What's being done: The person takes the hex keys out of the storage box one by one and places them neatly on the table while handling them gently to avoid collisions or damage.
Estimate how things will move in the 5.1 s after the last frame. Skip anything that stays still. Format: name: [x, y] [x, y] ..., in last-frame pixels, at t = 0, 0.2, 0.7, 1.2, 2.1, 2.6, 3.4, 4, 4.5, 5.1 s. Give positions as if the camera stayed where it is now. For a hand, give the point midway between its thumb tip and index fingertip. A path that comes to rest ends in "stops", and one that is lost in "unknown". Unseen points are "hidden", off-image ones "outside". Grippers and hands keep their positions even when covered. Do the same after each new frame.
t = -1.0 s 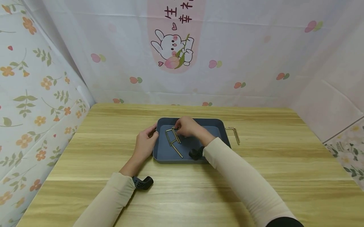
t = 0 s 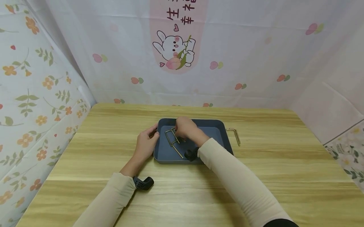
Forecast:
brass L-shaped hex key: [180, 136] [181, 135] [186, 132] [194, 127] [210, 121] [212, 121] [223, 121] [228, 120] [236, 119] [242, 120]
right hand: [179, 135] [179, 136] [185, 129] [194, 128] [209, 119] [212, 119] [222, 118] [227, 117] [234, 116] [240, 117]

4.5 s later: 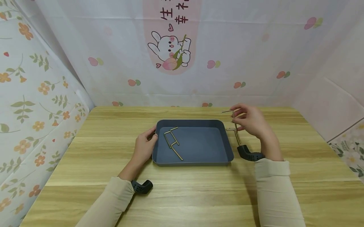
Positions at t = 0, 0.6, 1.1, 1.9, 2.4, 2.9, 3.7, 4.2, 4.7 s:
brass L-shaped hex key: [235, 119] [241, 119] [243, 121] [244, 125] [242, 126] [242, 128] [242, 130] [241, 131] [239, 132]
right hand: [233, 115] [239, 116] [242, 118] [242, 122] [242, 125] [242, 126] stops

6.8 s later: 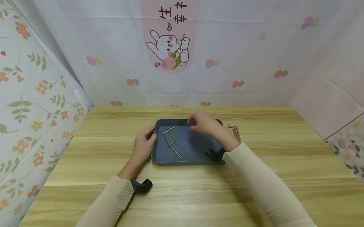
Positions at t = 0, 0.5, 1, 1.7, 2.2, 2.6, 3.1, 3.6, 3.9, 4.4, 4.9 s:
brass L-shaped hex key: [172, 134] [172, 134] [172, 134] [174, 135] [173, 135] [173, 134] [184, 126] [202, 123] [211, 123] [224, 118] [234, 116]
right hand: [190, 128] [181, 132] [174, 134] [173, 133] [172, 134] [173, 134] [184, 122] [201, 122] [210, 122] [224, 116] [234, 112]

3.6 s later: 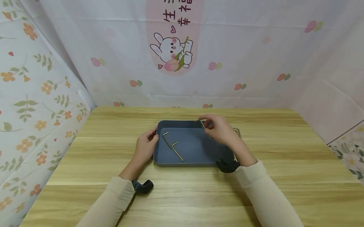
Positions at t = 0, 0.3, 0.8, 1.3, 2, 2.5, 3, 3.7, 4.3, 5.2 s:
brass L-shaped hex key: [204, 125] [213, 125] [226, 121] [237, 118] [248, 117] [251, 118] [252, 119] [252, 121] [251, 121] [250, 123]
right hand: [203, 125] [212, 124] [226, 118] [236, 115] [248, 113] [250, 114] [251, 115] [251, 117] [251, 118] [250, 120]

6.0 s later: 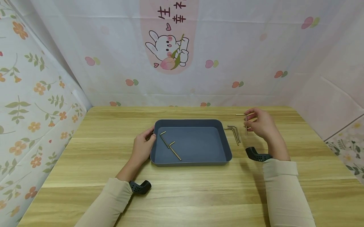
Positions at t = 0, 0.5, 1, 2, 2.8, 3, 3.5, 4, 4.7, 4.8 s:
brass L-shaped hex key: [246, 122] [246, 122] [246, 123] [245, 125] [244, 127] [243, 127] stops
right hand: [246, 118] [246, 119] [246, 119] [245, 122] [244, 124] [243, 124] stops

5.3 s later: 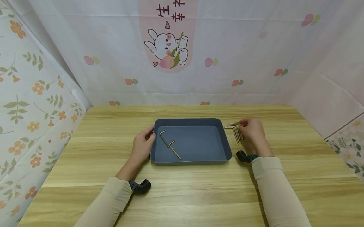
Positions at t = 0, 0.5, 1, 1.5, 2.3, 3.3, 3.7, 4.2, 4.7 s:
right hand: [242, 125] [241, 126] [240, 125] [237, 119] [220, 119] [182, 138] [176, 146] [174, 151] [173, 150]

